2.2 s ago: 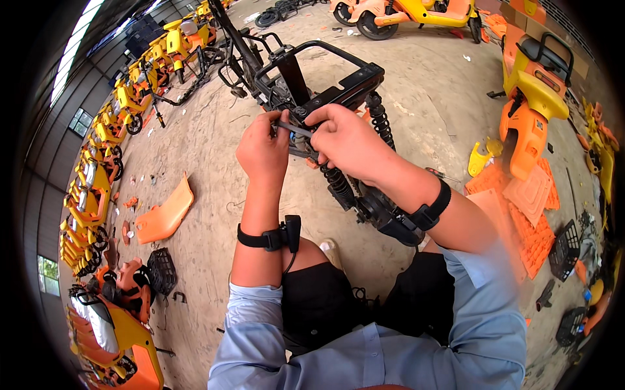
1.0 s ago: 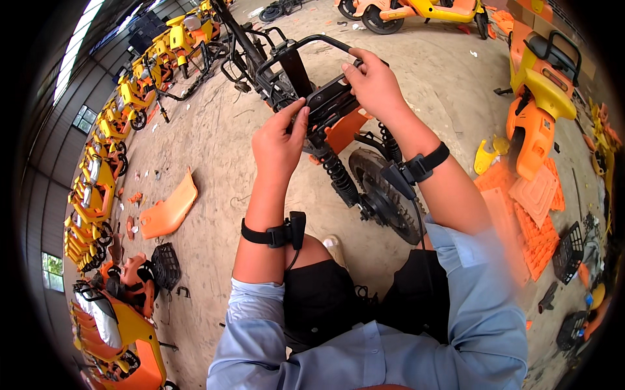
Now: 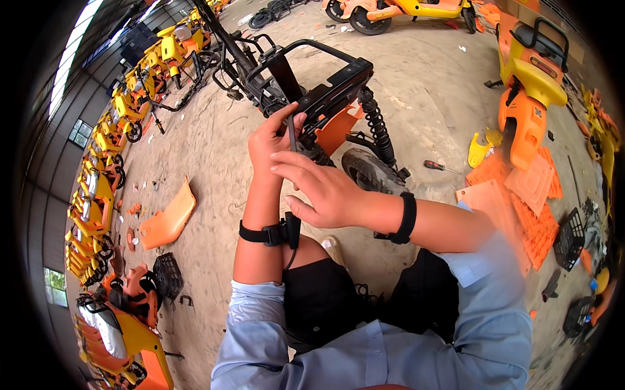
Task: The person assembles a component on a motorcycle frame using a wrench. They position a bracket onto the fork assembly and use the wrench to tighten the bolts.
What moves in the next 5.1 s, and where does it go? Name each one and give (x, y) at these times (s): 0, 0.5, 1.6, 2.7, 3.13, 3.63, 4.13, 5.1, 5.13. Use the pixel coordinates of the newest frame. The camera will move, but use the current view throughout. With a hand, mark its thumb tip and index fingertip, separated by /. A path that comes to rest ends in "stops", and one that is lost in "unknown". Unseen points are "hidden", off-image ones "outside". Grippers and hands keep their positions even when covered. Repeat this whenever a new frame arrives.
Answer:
dark metal wrench: (292, 139) (273, 150) (316, 83) (248, 138) (274, 134) (307, 129) (321, 131) (311, 100) (310, 100)
left hand: (300, 115)/(292, 105) (296, 117)/(294, 108) (291, 102)/(294, 103) (276, 114)/(277, 117) (279, 102)/(281, 103) (304, 120)/(305, 114) (303, 119)/(302, 110) (290, 121)/(286, 110) (291, 121)/(286, 109)
right hand: (291, 195)/(279, 161) (282, 154)/(271, 125) (307, 153)/(299, 116) (326, 139)/(322, 132) (308, 157)/(304, 145) (316, 151)/(312, 133) (317, 143)/(318, 130) (330, 97)/(315, 89) (331, 100)/(317, 91)

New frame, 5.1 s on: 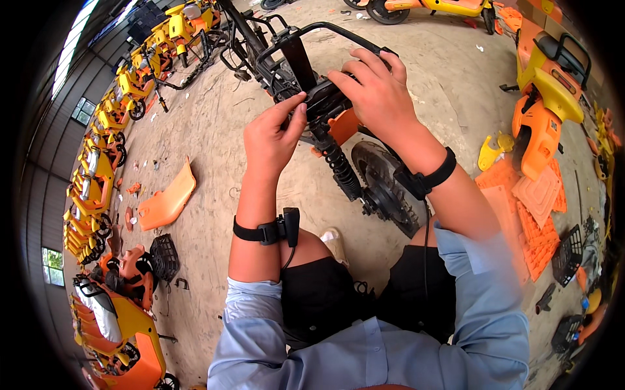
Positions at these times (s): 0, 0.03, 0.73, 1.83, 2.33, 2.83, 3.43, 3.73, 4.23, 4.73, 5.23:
dark metal wrench: (330, 88) (330, 88) (301, 125) (321, 135) (338, 101) (345, 84) (303, 135) (318, 129) (346, 81) (310, 138) (332, 98)
right hand: (352, 87)/(337, 76) (354, 90)/(339, 78) (314, 161)/(307, 149) (320, 148)/(314, 130) (340, 103)/(325, 94) (361, 76)/(343, 78) (296, 164)/(295, 147) (316, 138)/(307, 122) (359, 69)/(344, 66) (315, 158)/(310, 141) (346, 102)/(333, 96)

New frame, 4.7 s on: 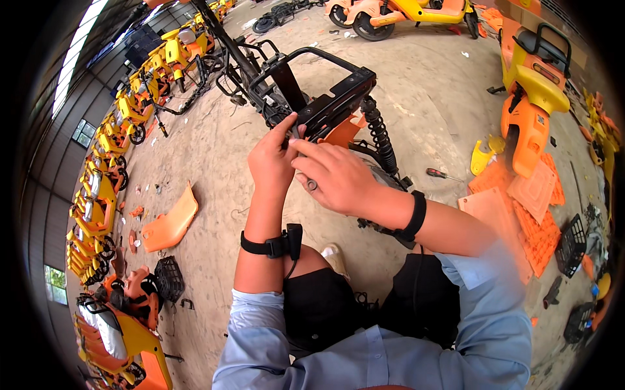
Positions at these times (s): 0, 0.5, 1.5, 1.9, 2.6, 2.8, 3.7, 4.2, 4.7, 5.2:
dark metal wrench: (298, 158) (315, 120) (287, 148) (328, 107) (300, 152) (291, 152) (306, 147) (309, 130) (323, 104) (309, 151)
right hand: (303, 175)/(297, 160) (326, 123)/(314, 119) (287, 179)/(280, 166) (343, 100)/(333, 90) (300, 174)/(294, 161) (288, 185)/(280, 171) (310, 165)/(307, 154) (317, 136)/(310, 121) (344, 89)/(335, 85) (307, 167)/(304, 155)

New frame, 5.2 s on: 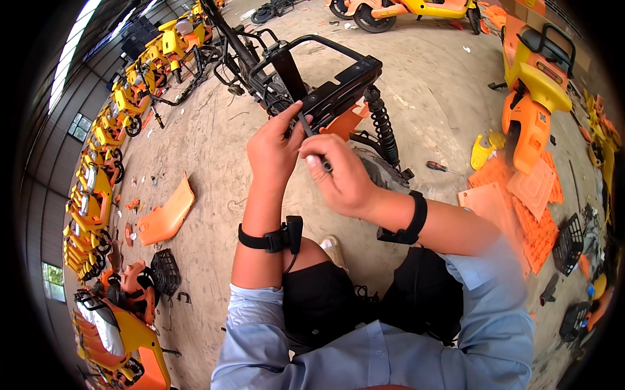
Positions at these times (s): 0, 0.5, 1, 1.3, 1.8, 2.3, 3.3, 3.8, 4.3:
dark metal wrench: (312, 139) (318, 116) (333, 94) (305, 142) (320, 107) (331, 114) (336, 91) (331, 107) (285, 140)
left hand: (305, 119)/(296, 104) (295, 117)/(290, 106) (302, 114)/(296, 106) (305, 118)/(298, 107) (295, 115)/(290, 106) (298, 117)/(294, 106) (303, 112)/(294, 104) (301, 116)/(294, 108) (292, 118)/(289, 103)
right hand: (311, 156)/(309, 143) (321, 128)/(314, 114) (355, 81)/(345, 79) (301, 177)/(295, 167) (332, 104)/(320, 96) (333, 104)/(321, 102) (350, 82)/(337, 77) (345, 107)/(335, 100) (275, 181)/(267, 167)

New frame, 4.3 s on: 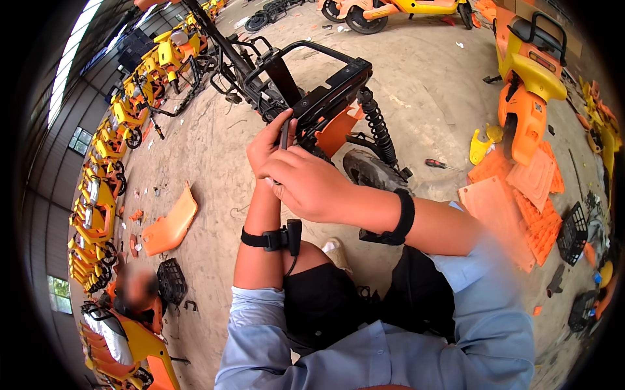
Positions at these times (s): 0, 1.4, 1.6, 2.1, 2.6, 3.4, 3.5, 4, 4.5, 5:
dark metal wrench: (283, 145) (311, 126) (329, 101) (330, 99) (328, 105) (321, 109) (326, 99) (327, 114) (276, 146) (329, 98)
right hand: (275, 185)/(266, 172) (303, 140)/(301, 137) (343, 83)/(326, 92) (348, 81)/(333, 87) (341, 93)/(330, 94) (321, 107)/(311, 107) (333, 87)/(320, 90) (332, 111)/(324, 110) (273, 192)/(260, 183) (344, 89)/(332, 83)

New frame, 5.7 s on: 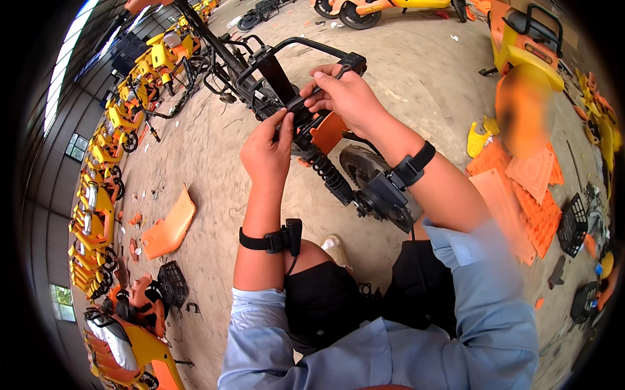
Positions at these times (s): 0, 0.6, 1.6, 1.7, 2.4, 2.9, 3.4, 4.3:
dark metal wrench: (319, 89) (326, 107) (322, 112) (322, 114) (323, 96) (321, 96) (321, 97) (296, 109)
left hand: (291, 117)/(282, 112) (293, 118)/(284, 111) (297, 120)/(279, 108) (297, 119)/(280, 107) (295, 119)/(272, 104) (295, 120)/(284, 111) (299, 119)/(288, 111) (297, 131)/(282, 106)
right hand: (318, 72)/(310, 78) (325, 97)/(318, 95) (323, 109)/(313, 104) (322, 111)/(312, 105) (335, 81)/(322, 81) (326, 80)/(313, 82) (344, 73)/(350, 62) (291, 128)/(316, 105)

